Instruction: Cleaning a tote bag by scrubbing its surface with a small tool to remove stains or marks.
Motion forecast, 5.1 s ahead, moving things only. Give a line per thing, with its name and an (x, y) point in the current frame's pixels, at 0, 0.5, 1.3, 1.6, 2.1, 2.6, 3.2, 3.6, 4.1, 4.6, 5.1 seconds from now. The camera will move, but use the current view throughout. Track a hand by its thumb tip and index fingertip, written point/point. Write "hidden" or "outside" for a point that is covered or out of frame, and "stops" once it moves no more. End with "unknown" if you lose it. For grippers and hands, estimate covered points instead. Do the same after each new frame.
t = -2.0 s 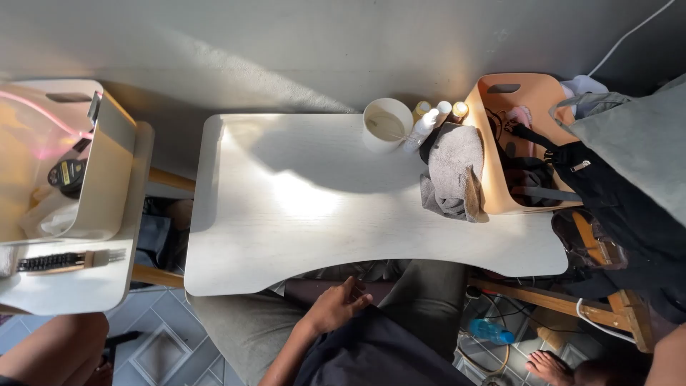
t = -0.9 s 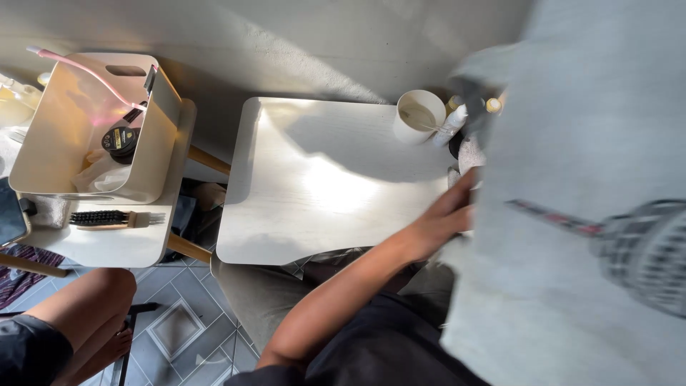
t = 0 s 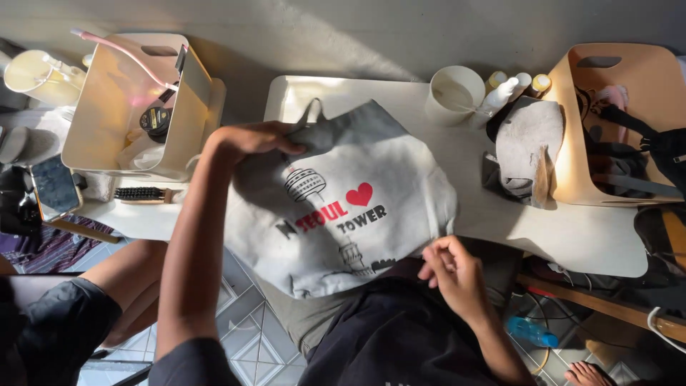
grey Seoul Tower tote bag: (338, 202) (358, 203) (393, 205) stops
small pale yellow bottle: (495, 81) (495, 81) (495, 81) (495, 81) (495, 81) (495, 81) (495, 81) (495, 81) (495, 81) (495, 81) (511, 68)
left hand: (305, 152)/(305, 149) (383, 155)/(370, 146) (316, 138)/(292, 142) (349, 100)/(311, 115) (359, 102)/(358, 80) (337, 54)/(334, 34) (391, 116)/(408, 89) (365, 165)/(353, 138) (362, 170)/(353, 140) stops
right hand: (432, 246)/(431, 253) (449, 192)/(460, 198) (481, 197)/(499, 194) (441, 189)/(442, 168) (429, 191)/(434, 166) (430, 190)/(433, 165) (429, 190)/(434, 165) (430, 190)/(435, 164) (520, 112)/(535, 89) (519, 85)/(513, 61) (520, 72)/(520, 51)

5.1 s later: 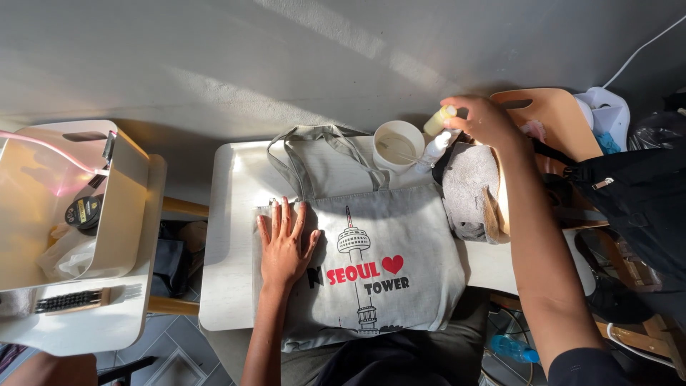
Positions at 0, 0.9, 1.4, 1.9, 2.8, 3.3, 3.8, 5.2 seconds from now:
small pale yellow bottle: (439, 120) (466, 100) (432, 133) (429, 138) stops
white spray bottle: (433, 152) (433, 152) (433, 152) (432, 150) (404, 220) (413, 223) (388, 214) (325, 223)
right hand: (448, 123)/(444, 104) (473, 101)/(480, 80) (446, 138)/(435, 124) (441, 159)/(440, 129) (387, 213)/(391, 206) (413, 200)/(403, 197) (378, 199)/(389, 222) (304, 221)/(323, 215)

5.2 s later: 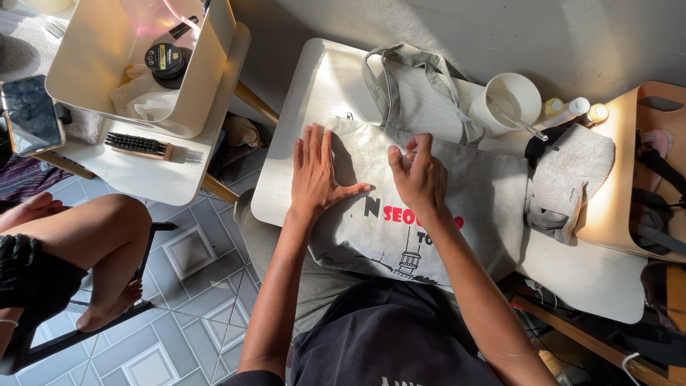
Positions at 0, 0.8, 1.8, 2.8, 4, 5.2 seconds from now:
white spray bottle: (409, 158) (391, 163) (426, 143) (386, 170) (608, 139) hidden
clear white toothbrush: (522, 123) (522, 123) (522, 123) (522, 123) (522, 123) (506, 103)
left hand: (373, 191)/(330, 131) (359, 182)/(309, 137) (360, 184)/(301, 143) (359, 183)/(297, 150) (353, 184)/(299, 149) (356, 183)/(309, 150)
right hand: (393, 148)/(410, 149) (374, 152)/(392, 153) (410, 133)/(428, 137) (369, 156)/(387, 157) (588, 133)/(632, 121) (514, 121)/(527, 117)

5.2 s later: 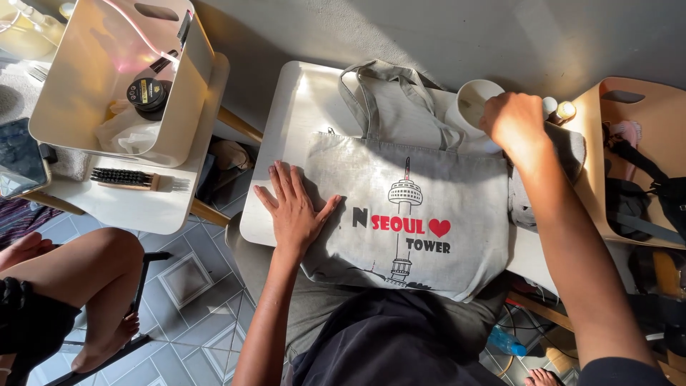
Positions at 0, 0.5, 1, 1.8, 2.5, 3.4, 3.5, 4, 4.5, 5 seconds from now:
clear white toothbrush: (478, 107) (426, 143) (365, 185) (349, 165) (339, 162) (348, 165) (348, 164) (343, 180) (353, 165) (346, 180)
right hand: (489, 123)/(500, 119) (504, 140)/(517, 136) (371, 186)/(365, 179) (349, 172)/(345, 168) (344, 163)/(339, 160) (354, 169)/(348, 167) (354, 172)/(349, 168) (347, 181)/(345, 177) (356, 171)/(349, 164) (350, 181)/(345, 177)

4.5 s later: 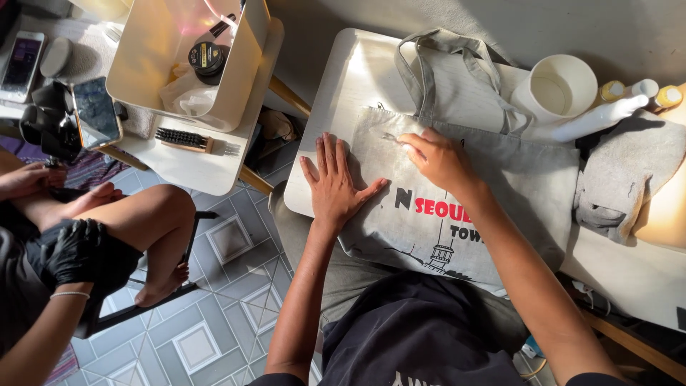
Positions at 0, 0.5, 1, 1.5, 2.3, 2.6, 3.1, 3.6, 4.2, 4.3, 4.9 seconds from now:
clear white toothbrush: (403, 144) (394, 159) (394, 152) (397, 132) (393, 119) (389, 122) (386, 150) (392, 159) (400, 156) (399, 157) (383, 162)
right hand: (404, 151)/(397, 143) (398, 161)/(392, 156) (398, 159)/(394, 155) (400, 143)/(396, 138) (397, 132)/(396, 130) (394, 134)/(392, 132) (394, 152)/(392, 148) (399, 160)/(397, 158) (405, 160)/(403, 157) (409, 158)/(404, 157) (396, 165)/(392, 159)

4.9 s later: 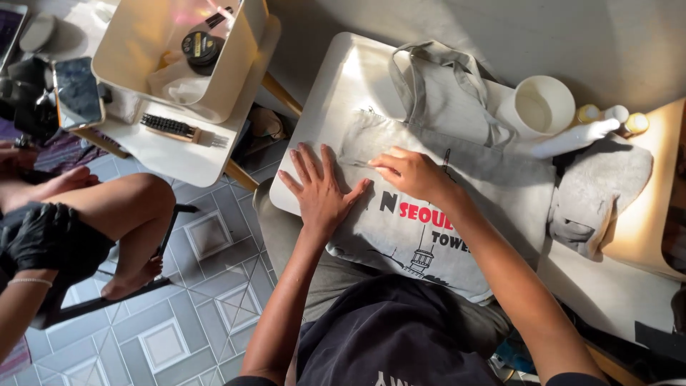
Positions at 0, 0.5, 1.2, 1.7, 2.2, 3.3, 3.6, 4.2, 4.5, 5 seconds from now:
clear white toothbrush: (371, 165) (381, 144) (382, 124) (374, 139) (372, 148) (379, 163) (381, 159) (399, 143) (399, 153) (396, 146)
right hand: (384, 169)/(380, 163) (380, 153)/(377, 147) (388, 135)/(386, 130) (384, 141)/(380, 136) (379, 150)/(376, 146) (383, 165)/(380, 159) (384, 162)/(383, 158) (404, 152)/(402, 144) (402, 161)/(398, 154) (401, 159)/(395, 150)

